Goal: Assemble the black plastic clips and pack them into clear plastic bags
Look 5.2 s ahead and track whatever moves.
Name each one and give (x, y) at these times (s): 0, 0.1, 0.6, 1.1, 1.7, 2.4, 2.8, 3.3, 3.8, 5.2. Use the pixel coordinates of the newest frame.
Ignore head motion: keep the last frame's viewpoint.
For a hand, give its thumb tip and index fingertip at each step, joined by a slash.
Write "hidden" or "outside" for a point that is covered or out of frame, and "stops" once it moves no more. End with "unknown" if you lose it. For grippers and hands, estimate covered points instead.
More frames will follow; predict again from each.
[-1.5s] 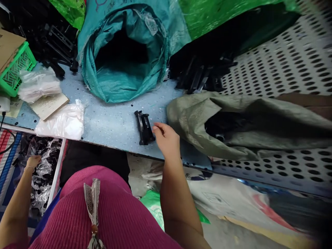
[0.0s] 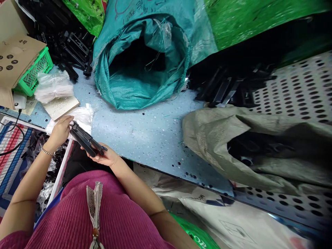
bunch of black plastic clips: (87, 140) (86, 136) (95, 137) (67, 154) hidden hidden hidden hidden hidden hidden
small clear plastic bag: hidden hidden (79, 126) (67, 152) hidden hidden hidden hidden hidden hidden
handful of black plastic clips: hidden hidden hidden hidden hidden hidden hidden (137, 62) (152, 84) (139, 103)
pair of long black clip parts: hidden hidden hidden hidden hidden hidden hidden hidden (135, 104) (110, 131)
cluster of black clip parts: hidden hidden hidden hidden hidden hidden hidden (125, 65) (128, 81) (126, 81)
left hand: (67, 125)/(74, 118) (69, 126)/(76, 115) (75, 143)/(78, 133) (68, 176)/(76, 172) (52, 140)/(50, 138) (125, 76)/(128, 66) unknown
right hand: (89, 143)/(85, 147) (88, 141)/(83, 143) (92, 141)/(87, 142) (77, 171)/(72, 167) (89, 153)/(86, 149) (144, 77)/(141, 71) unknown

